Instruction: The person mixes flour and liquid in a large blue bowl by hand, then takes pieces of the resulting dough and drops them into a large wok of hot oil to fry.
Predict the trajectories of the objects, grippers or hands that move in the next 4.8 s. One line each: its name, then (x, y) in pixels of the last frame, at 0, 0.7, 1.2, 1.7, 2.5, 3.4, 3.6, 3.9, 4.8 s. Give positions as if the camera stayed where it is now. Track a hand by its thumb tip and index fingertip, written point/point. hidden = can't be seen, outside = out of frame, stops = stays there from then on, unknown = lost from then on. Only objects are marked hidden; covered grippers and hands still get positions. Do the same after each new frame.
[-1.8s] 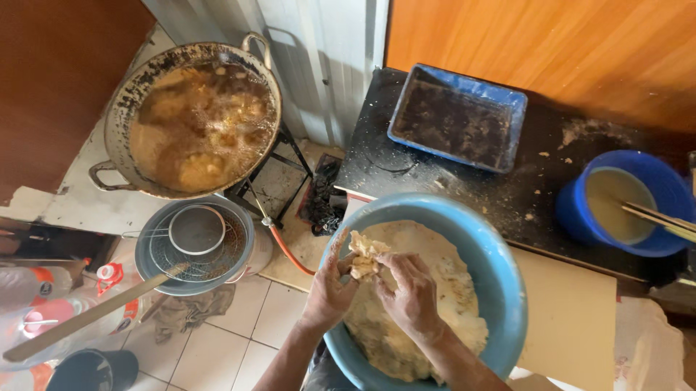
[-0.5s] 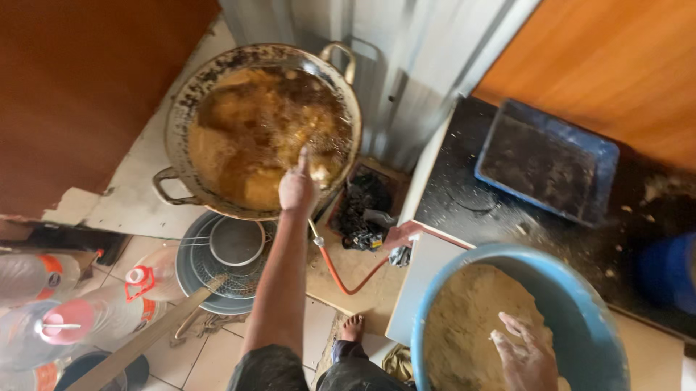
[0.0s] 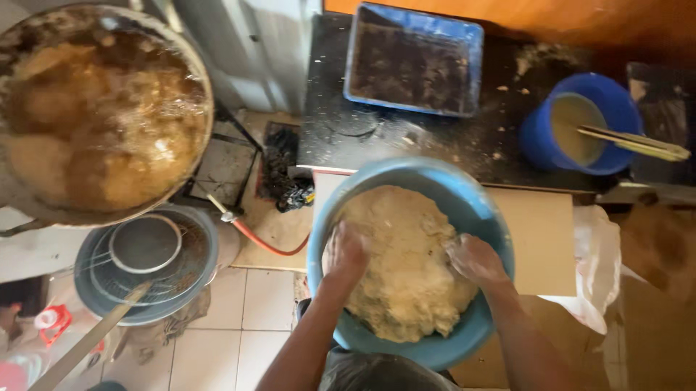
large flour-coated dough piece: hidden (401, 279) (426, 257) (389, 258) (430, 258) (428, 242) (433, 238) (433, 241) (374, 259)
left hand: (363, 229)/(356, 216) (377, 247)/(376, 247) (404, 285)/(384, 235) (394, 252)/(399, 256) (429, 283)/(425, 255) (361, 275)/(359, 268) (366, 269)/(358, 257) (367, 266)/(349, 249) (369, 257)/(367, 253)
right hand: (448, 252)/(451, 244) (406, 240)/(400, 247) (429, 275)/(424, 261) (434, 256)/(439, 246) (449, 250)/(440, 237) (439, 241)/(432, 234) (446, 235)/(433, 237) (438, 244)/(428, 237) (404, 210)/(409, 199)

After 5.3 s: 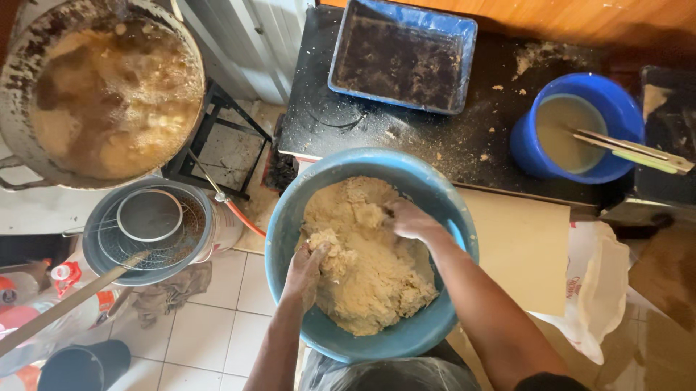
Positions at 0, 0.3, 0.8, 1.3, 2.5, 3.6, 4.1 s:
large flour-coated dough piece: (331, 252) (328, 251) (320, 258) (337, 238) (321, 215) (384, 200) (363, 224)
small flour-coated dough piece: hidden (380, 199) (392, 229) (396, 224) (421, 196) (512, 159) (590, 125)
left hand: (327, 243)/(332, 237) (332, 253)/(327, 236) (323, 254)/(321, 244) (339, 243)/(337, 228) (332, 214)/(319, 206) (368, 197)/(372, 186) (366, 229)/(355, 225)
right hand: (388, 221)/(389, 216) (381, 208)/(385, 187) (392, 241)/(388, 229) (410, 219)/(403, 213) (412, 196)/(416, 183) (524, 155)/(520, 147) (599, 118)/(601, 112)

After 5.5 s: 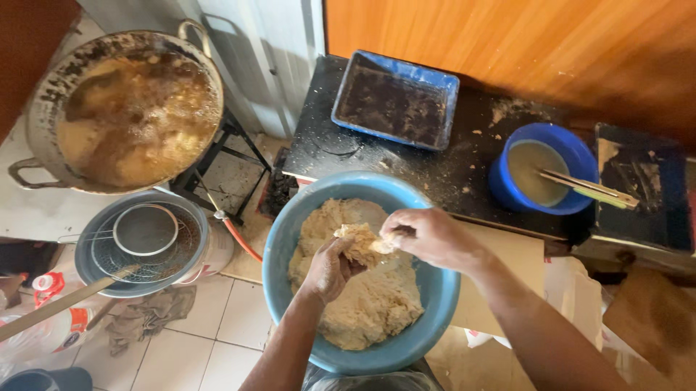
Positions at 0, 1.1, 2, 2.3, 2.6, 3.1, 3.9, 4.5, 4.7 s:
large flour-coated dough piece: (361, 243) (316, 254) (289, 266) (293, 275) (297, 278) (304, 283) (268, 249) (77, 165) (77, 166)
left hand: (349, 236)/(361, 233) (332, 272)/(326, 250) (290, 279)/(293, 261) (279, 296)/(285, 264) (289, 296)/(289, 271) (307, 303)/(298, 268) (276, 269)/(259, 241) (89, 176)/(64, 157) (77, 174)/(62, 158)
right hand: (393, 240)/(385, 231) (341, 266)/(335, 257) (322, 276)/(325, 245) (331, 269)/(328, 268) (328, 282)/(328, 273) (321, 300)/(320, 283) (279, 258)/(274, 244) (252, 202)/(261, 183) unknown

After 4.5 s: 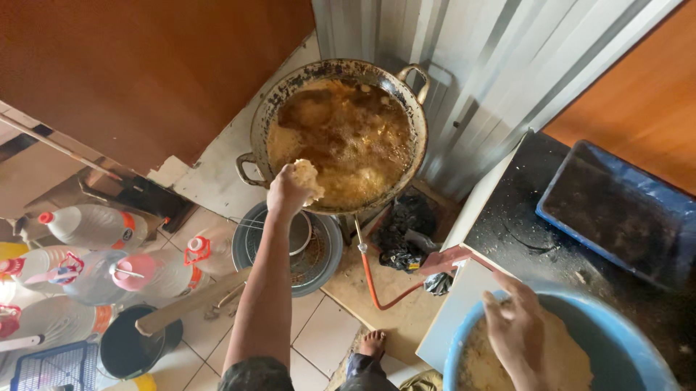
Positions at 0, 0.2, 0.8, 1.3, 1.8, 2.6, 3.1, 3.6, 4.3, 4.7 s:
large flour-coated dough piece: (306, 179) (293, 173) hidden hidden hidden hidden hidden hidden hidden hidden
flour-coated dough piece: hidden hidden hidden hidden outside (591, 383) (532, 351) (562, 368) (513, 365) (528, 373)
left hand: (312, 193)/(297, 168) (292, 181)/(284, 162) (407, 220)/(392, 218) outside/(512, 354) outside/(521, 382) outside/(541, 381) (530, 371)/(522, 340) (552, 366)/(553, 350) (519, 372)/(511, 362) (533, 373)/(530, 364)

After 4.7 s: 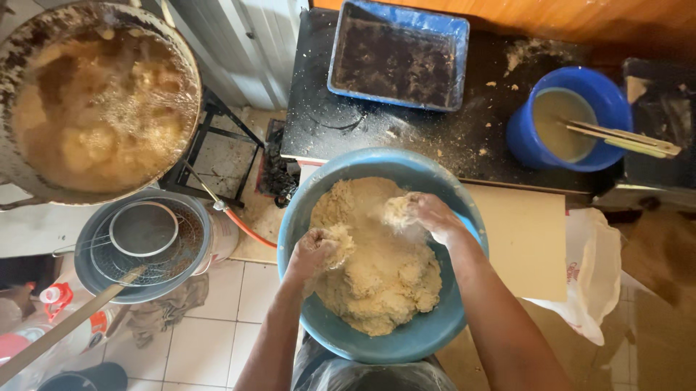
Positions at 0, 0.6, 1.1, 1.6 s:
flour-coated dough piece: (335, 244) (348, 228) (341, 235) (332, 225)
left hand: (336, 243)/(336, 236) (339, 229)/(346, 227) (344, 237)/(335, 220) (336, 225)/(325, 213)
right hand: (405, 206)/(398, 208) (408, 212)/(405, 198) (417, 221)/(417, 210) (422, 229)/(424, 217)

